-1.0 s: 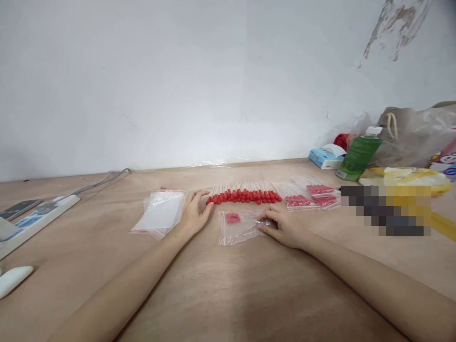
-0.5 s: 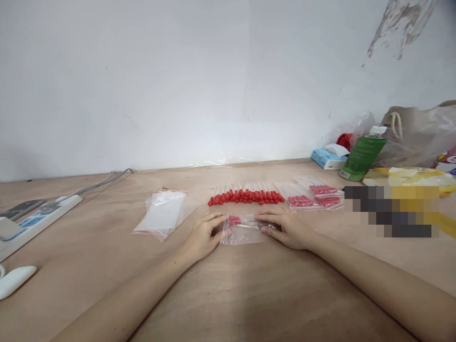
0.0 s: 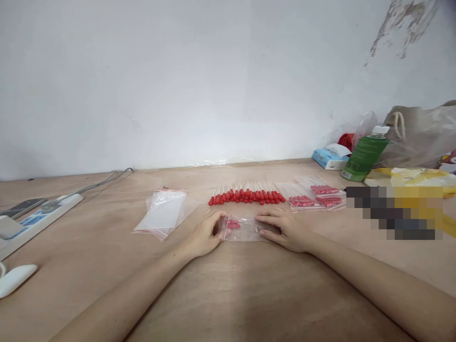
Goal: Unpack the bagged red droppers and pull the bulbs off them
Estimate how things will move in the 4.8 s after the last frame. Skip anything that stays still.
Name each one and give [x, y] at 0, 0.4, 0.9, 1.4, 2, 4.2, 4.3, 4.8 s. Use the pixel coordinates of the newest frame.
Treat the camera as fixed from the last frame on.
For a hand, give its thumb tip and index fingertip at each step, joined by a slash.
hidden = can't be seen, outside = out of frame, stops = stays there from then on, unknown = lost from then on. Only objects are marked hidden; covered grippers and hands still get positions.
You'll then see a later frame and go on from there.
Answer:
clear zip bag: [241, 229] [243, 229] [241, 230] [242, 228] [242, 229] hidden [163, 210] [163, 210]
bunch of red-bulb droppers: [239, 224] [238, 225] [224, 217] [192, 190] [221, 193] hidden hidden hidden
clear zip bag of red droppers: [298, 196] [298, 196] [298, 196] [298, 196] [298, 196] [306, 186] [308, 189] [268, 244]
left hand: [230, 229]/[232, 221] [232, 229]/[232, 225] [221, 218]/[220, 213] [188, 187]/[185, 176] [220, 193]/[226, 189] unknown
right hand: [263, 233]/[254, 220] [263, 233]/[253, 219] [263, 232]/[254, 219] [264, 232]/[255, 220] [264, 232]/[255, 220] [319, 191]/[309, 185] [320, 194]/[311, 188] [245, 233]/[243, 226]

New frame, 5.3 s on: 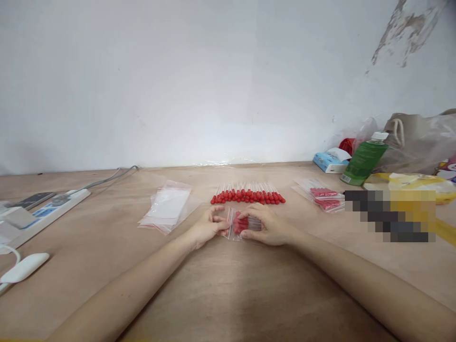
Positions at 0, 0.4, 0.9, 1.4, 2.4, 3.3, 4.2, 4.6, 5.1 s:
bunch of red-bulb droppers: hidden hidden hidden hidden [243, 227] [242, 225] [237, 223] [233, 223] [228, 223]
left hand: [236, 225]/[226, 209] [236, 224]/[224, 210] [235, 228]/[224, 215] [233, 223]/[224, 215] [223, 221]/[232, 218] [232, 223]/[237, 226] [229, 223]/[235, 224] [231, 228]/[234, 224] [225, 226]/[229, 223]
right hand: [243, 236]/[240, 223] [240, 224]/[233, 220] [235, 223]/[231, 226] [238, 221]/[235, 224] [260, 229]/[260, 222] stops

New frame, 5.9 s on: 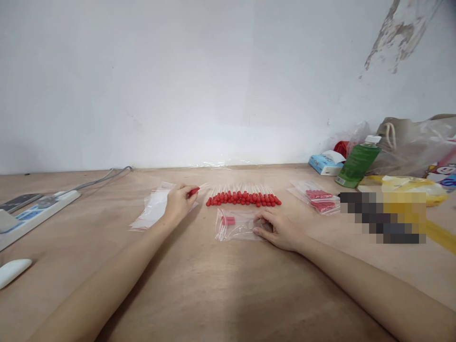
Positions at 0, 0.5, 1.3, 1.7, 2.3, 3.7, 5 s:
clear zip bag of red droppers: [239, 225] [238, 225] [238, 225] [238, 226] [238, 227] [236, 229] [238, 236]
bunch of red-bulb droppers: [198, 189] [207, 197] [204, 199] [203, 199] [208, 197] stops
bunch of red-bulb droppers: [236, 220] [236, 220] [236, 220] [236, 220] [236, 220] [209, 212] [203, 200]
left hand: [197, 192]/[199, 189] [209, 205]/[205, 189] [209, 202]/[204, 193] [206, 201]/[203, 195] [206, 209]/[206, 210] [201, 210]/[202, 205] [226, 233]/[236, 222]
right hand: [257, 229]/[257, 225] [257, 230]/[256, 224] [257, 230]/[256, 224] [258, 231]/[256, 224] [257, 231]/[256, 224] [256, 238]/[253, 227] [256, 242]/[249, 226]

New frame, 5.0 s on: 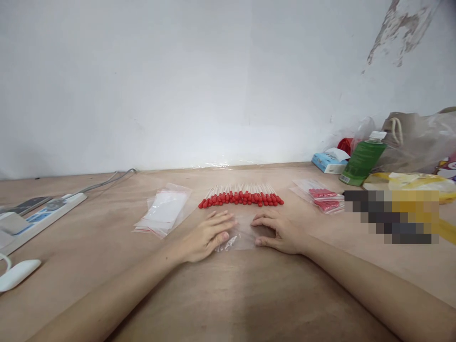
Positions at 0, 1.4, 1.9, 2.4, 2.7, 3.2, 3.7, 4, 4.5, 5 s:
clear zip bag of red droppers: [239, 237] [230, 239] [197, 223] [167, 208] stops
clear zip bag of red droppers: [316, 191] [313, 191] [316, 173] [247, 231] [248, 234] [244, 236] [241, 237] [238, 242] stops
left hand: [227, 233]/[237, 222] [215, 230]/[212, 223] unknown
right hand: [257, 243]/[251, 226] [320, 196]/[318, 196] [335, 159]/[337, 158] [259, 208]/[261, 215] [254, 223]/[254, 222] [261, 235]/[252, 228] [254, 231]/[255, 221] [250, 236]/[251, 218] [253, 235]/[248, 228] [249, 233]/[252, 231]

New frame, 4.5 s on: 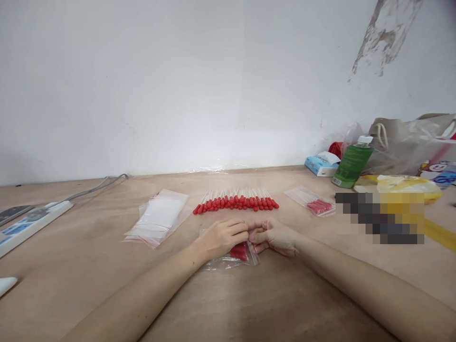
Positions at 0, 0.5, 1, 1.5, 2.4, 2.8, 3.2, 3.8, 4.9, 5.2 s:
bunch of red-bulb droppers: hidden hidden [236, 247] [234, 248] [246, 235] [250, 232] [280, 189] [265, 198] [271, 201] [271, 201]
left hand: [246, 239]/[247, 240] [245, 240]/[244, 241] [232, 232]/[241, 224] [228, 251]/[232, 228] [227, 245]/[231, 229] [225, 252]/[233, 230] unknown
right hand: [249, 241]/[244, 234] [245, 239]/[248, 237] [253, 236]/[246, 239] [247, 239]/[250, 233] [254, 243]/[254, 235] [260, 237]/[255, 229] [290, 190]/[287, 185] [264, 197]/[257, 195] [247, 238]/[248, 239] [243, 244]/[246, 234]

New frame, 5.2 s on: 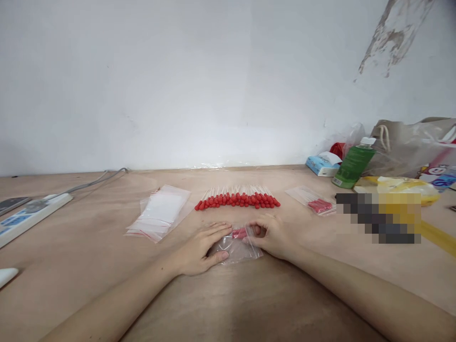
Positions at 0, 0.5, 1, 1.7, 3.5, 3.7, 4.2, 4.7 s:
clear zip bag of red droppers: [237, 244] [239, 244] [240, 245] [221, 248] [165, 213] [158, 214] stops
bunch of red-bulb droppers: [234, 235] [240, 238] [245, 238] [269, 214] [275, 200] stops
clear zip bag of red droppers: [313, 201] [313, 201] [313, 201] [313, 201] [312, 203] [295, 260] [243, 262] [240, 234]
left hand: [228, 256]/[235, 229] [230, 256]/[234, 227] [229, 253]/[231, 226] [214, 224]/[209, 222] [171, 190]/[174, 190] [204, 213]/[206, 210] [229, 259]/[227, 238] [228, 228]/[228, 225]
right hand: [245, 240]/[248, 231] [249, 247]/[254, 236] [255, 246]/[256, 237] [282, 204]/[274, 202] [314, 215]/[315, 219] [277, 233]/[273, 229] [255, 273]/[241, 245] [237, 253]/[229, 221]

